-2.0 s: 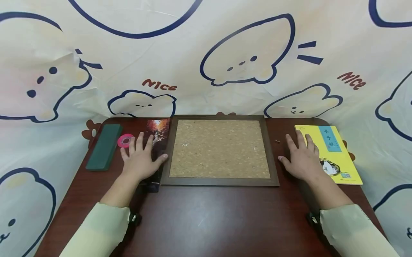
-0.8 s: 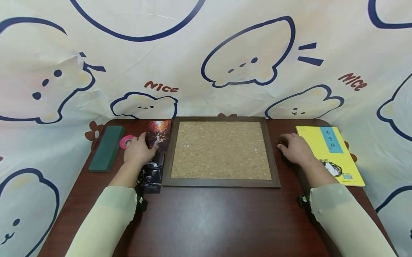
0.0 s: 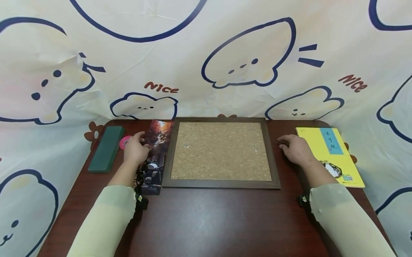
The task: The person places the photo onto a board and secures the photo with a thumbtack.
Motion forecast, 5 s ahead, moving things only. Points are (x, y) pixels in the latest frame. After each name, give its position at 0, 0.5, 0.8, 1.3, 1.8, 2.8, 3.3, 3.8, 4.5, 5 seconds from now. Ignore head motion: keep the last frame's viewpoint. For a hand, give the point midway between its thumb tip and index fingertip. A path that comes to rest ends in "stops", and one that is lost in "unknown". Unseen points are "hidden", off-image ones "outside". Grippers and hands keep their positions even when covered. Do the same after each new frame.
autumn forest photo: (158, 135) (155, 132) (154, 130) (155, 128) (164, 128) (184, 136) (191, 141) (193, 146) stops
small metal thumbtack: (280, 145) (281, 145) (280, 145) (280, 145) (275, 142) (257, 137) (244, 136) (231, 133) (216, 130) (204, 131)
left hand: (141, 138) (136, 135) (134, 134) (135, 133) (146, 135) (167, 144) (175, 149) (178, 154) (182, 158) (182, 158)
right hand: (276, 143) (277, 144) (278, 145) (277, 145) (273, 142) (253, 137) (241, 136) (227, 133) (212, 131) (200, 132)

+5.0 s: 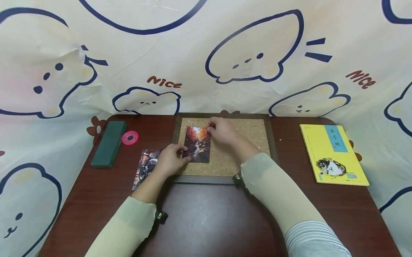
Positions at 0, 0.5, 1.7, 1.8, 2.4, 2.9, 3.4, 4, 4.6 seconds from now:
small metal thumbtack: (207, 127) (202, 128) (198, 128) stops
right hand: (203, 128) (198, 129) (194, 130) stops

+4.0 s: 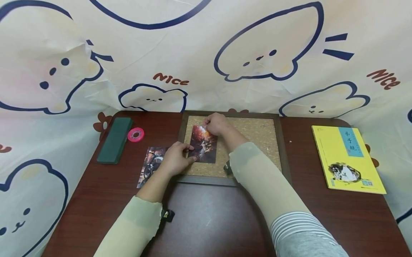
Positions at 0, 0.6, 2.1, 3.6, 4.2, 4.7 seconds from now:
right hand: (201, 126) (201, 127) (201, 131) (202, 131) (207, 132) (218, 135)

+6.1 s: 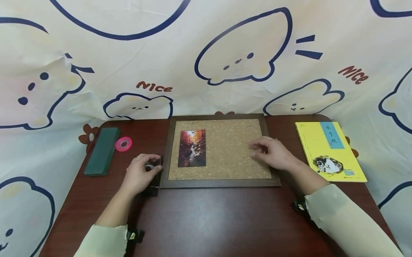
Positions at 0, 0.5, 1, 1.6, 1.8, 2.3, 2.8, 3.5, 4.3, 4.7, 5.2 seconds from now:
dark motorcycle photo: (151, 172) (151, 172) (150, 177) (147, 182) (145, 183) (140, 183) (135, 179) (143, 174) (157, 163) (168, 159) (180, 156)
small metal thumbtack: (276, 138) (276, 138) (276, 138) (276, 138) (276, 138) (274, 141) (274, 141) (275, 139) (271, 138) (266, 139) (260, 140)
left hand: (156, 163) (149, 166) (147, 167) (142, 168) (141, 170) (135, 168) (128, 163) (137, 156) (151, 149) (160, 148) (173, 146)
right hand: (247, 150) (258, 145) (266, 142) (270, 140) (270, 140) (270, 141) (271, 142) (272, 140) (268, 139) (263, 138) (257, 139)

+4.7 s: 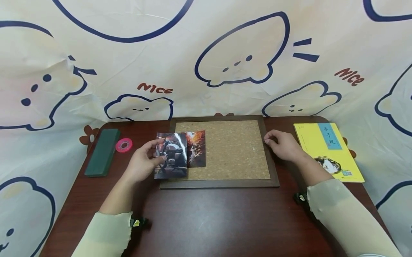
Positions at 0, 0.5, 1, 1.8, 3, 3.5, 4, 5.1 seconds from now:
dark motorcycle photo: (171, 155) (183, 153) (194, 153) (210, 151) (227, 148) stops
small metal thumbtack: (265, 140) (259, 140) (254, 140) (244, 139) (231, 133) (228, 132) stops
left hand: (161, 148) (173, 147) (184, 146) (200, 144) (217, 143) stops
right hand: (262, 139) (256, 140) (250, 140) (241, 139) (228, 134) (224, 132) stops

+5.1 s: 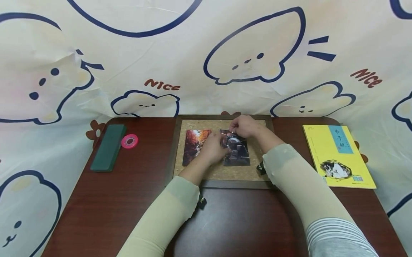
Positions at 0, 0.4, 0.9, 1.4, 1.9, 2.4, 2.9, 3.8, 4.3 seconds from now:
right hand: (228, 130) (228, 130) (228, 131) (228, 131) (229, 130) (230, 134) (229, 134) (230, 135) (237, 138)

